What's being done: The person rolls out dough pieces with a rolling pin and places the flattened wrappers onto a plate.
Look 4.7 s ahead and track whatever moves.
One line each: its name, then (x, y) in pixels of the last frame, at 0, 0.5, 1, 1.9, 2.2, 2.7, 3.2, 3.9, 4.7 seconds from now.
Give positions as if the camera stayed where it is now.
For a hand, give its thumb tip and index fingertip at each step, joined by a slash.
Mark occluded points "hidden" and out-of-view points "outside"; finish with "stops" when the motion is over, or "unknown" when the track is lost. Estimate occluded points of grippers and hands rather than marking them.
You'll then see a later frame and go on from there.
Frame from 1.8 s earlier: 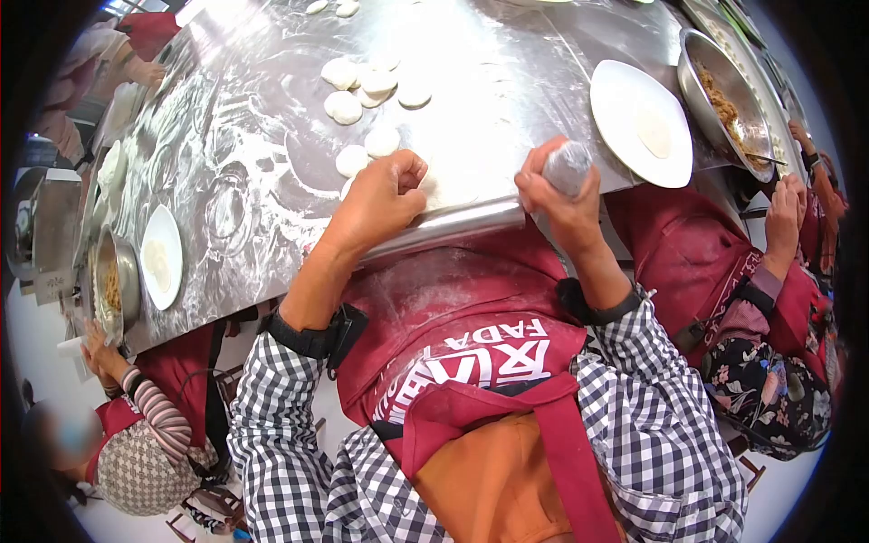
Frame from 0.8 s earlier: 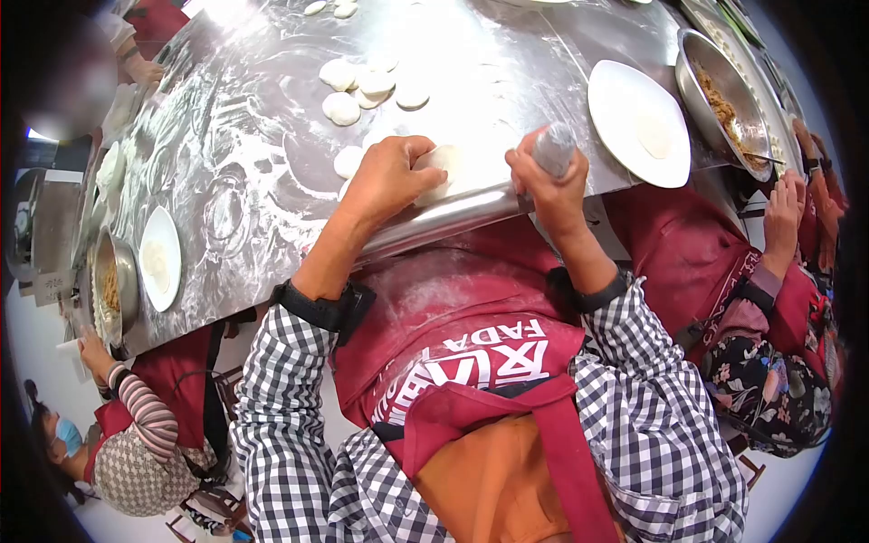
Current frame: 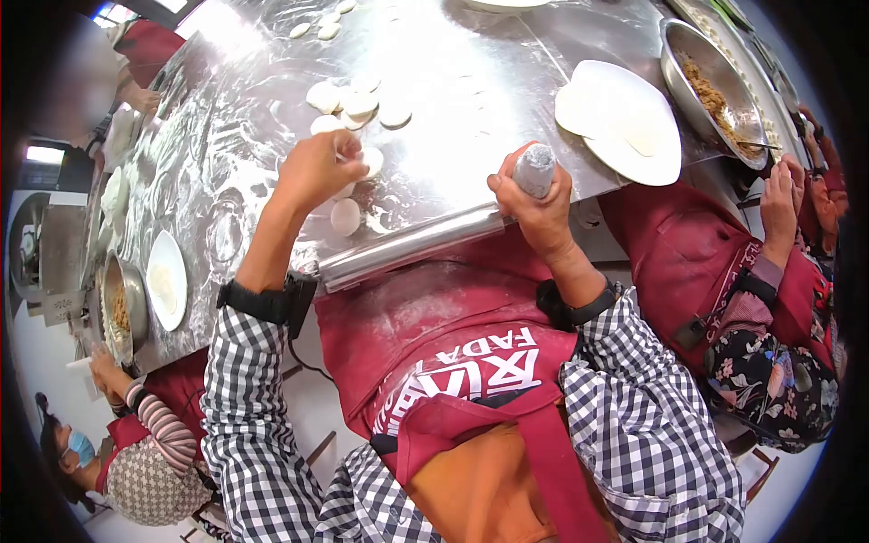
steel rolling pin with upright handle: (428, 238) (422, 239) (421, 240) (420, 239) (422, 238) (427, 231) (427, 233) (433, 250) (430, 209)
white dough piece: (345, 216) (345, 216) (389, 208) hidden hidden (317, 201) stops
white dough piece: (341, 189) (341, 189) (340, 189) (340, 190) (379, 191) (402, 200) (410, 201) (417, 207) (435, 184)
left hand: (358, 172)/(352, 155) (343, 198)/(331, 191) (383, 208)/(379, 197) (338, 189)/(332, 185) (375, 187)/(371, 184) (404, 196)/(400, 190) (405, 194)/(403, 192) (412, 198)/(410, 194) (422, 188)/(422, 191)
right hand: (489, 182)/(509, 180) (487, 173)/(505, 170) (486, 174)/(503, 172) (486, 171)/(503, 168) (484, 171)/(503, 167) (482, 166)/(499, 164) (484, 171)/(502, 168) (498, 205)/(516, 204) (468, 140)/(486, 136)

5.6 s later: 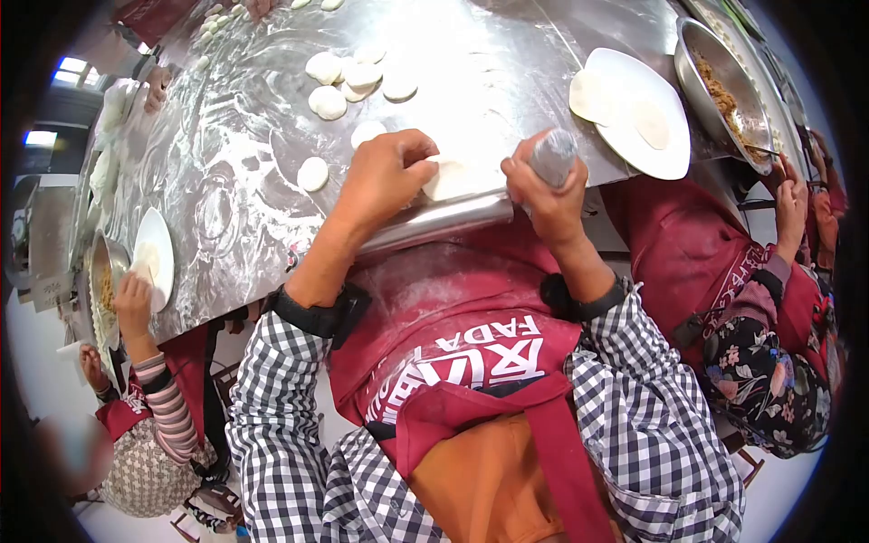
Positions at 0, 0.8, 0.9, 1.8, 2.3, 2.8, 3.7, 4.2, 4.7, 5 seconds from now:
steel rolling pin with upright handle: (437, 220) (439, 195) (433, 182) (439, 216) (440, 213) (435, 197) (439, 219) (437, 224) (438, 216) (434, 198)
white dough piece: (445, 181) (451, 166) (446, 151) (451, 175) (452, 173) (454, 160) (445, 169) (451, 174) (453, 171) (451, 161)
right hand: (503, 165)/(518, 160) (488, 132)/(505, 131) (473, 104)/(491, 102) (501, 159)/(518, 158) (499, 155)/(516, 154) (488, 131)/(507, 130) (501, 158)/(517, 159) (505, 168)/(522, 168) (503, 155)/(519, 156) (491, 133)/(507, 131)

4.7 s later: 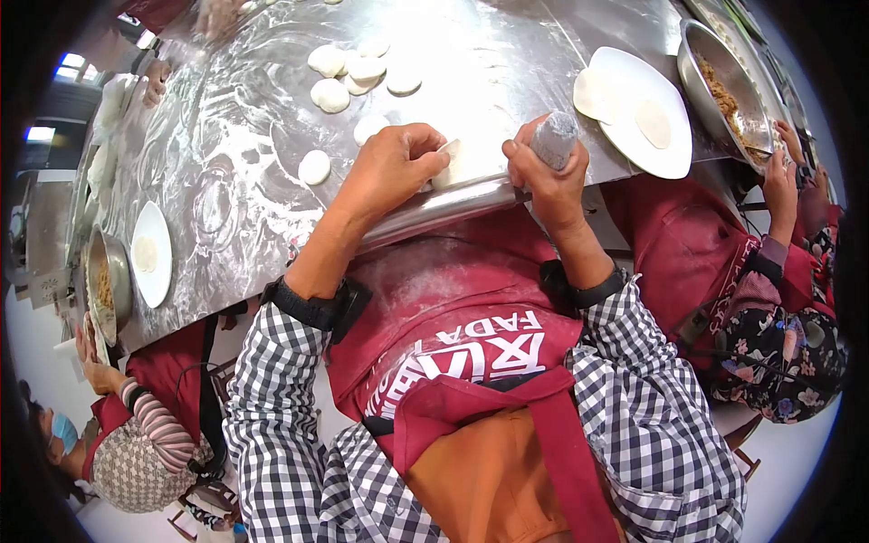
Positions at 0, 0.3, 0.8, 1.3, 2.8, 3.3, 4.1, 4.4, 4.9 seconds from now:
steel rolling pin with upright handle: (440, 206) (436, 189) (430, 183) (435, 202) (436, 205) (429, 190) (438, 216) (422, 170) (422, 173)
white dough piece: (455, 163) (453, 153) (448, 146) (450, 159) (441, 156) (426, 151) (426, 163) (428, 137) (428, 140)
left hand: (441, 160)/(439, 156) (437, 160)/(437, 154) (424, 160)/(423, 150) (422, 159)/(426, 155) (413, 151)/(413, 152) (407, 156)/(398, 143) (416, 158)/(420, 152) (418, 143)/(416, 139) (416, 146)/(416, 143)
right hand: (505, 145)/(521, 147) (493, 124)/(509, 123) (486, 114)/(504, 115) (499, 137)/(518, 139) (507, 154)/(529, 147) (494, 114)/(510, 116) (513, 152)/(528, 158) (474, 84)/(493, 87) (476, 85)/(494, 92)

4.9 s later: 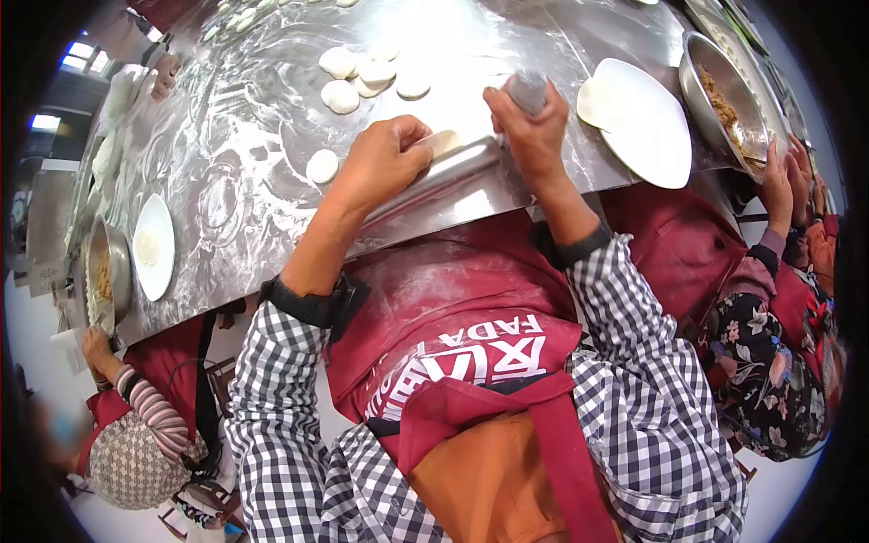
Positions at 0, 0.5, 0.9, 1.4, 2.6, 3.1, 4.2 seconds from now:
steel rolling pin with upright handle: (430, 176) (441, 207) (438, 194) (427, 175) (444, 211) (446, 206) (447, 217)
white dough piece: (437, 144) (431, 161) (432, 158) (419, 145) (417, 162) hidden (534, 144)
left hand: (425, 150)/(424, 146) (429, 153)/(429, 151) (430, 159)/(429, 147) (420, 147)/(419, 139) (415, 149)/(413, 143) (436, 141)/(434, 131) (424, 179)/(431, 154)
right hand: (486, 92)/(503, 100) (512, 139)/(530, 145) (505, 126)/(523, 132) (483, 92)/(499, 95) (515, 152)/(532, 155) (513, 147)/(530, 148) (520, 161)/(540, 166)

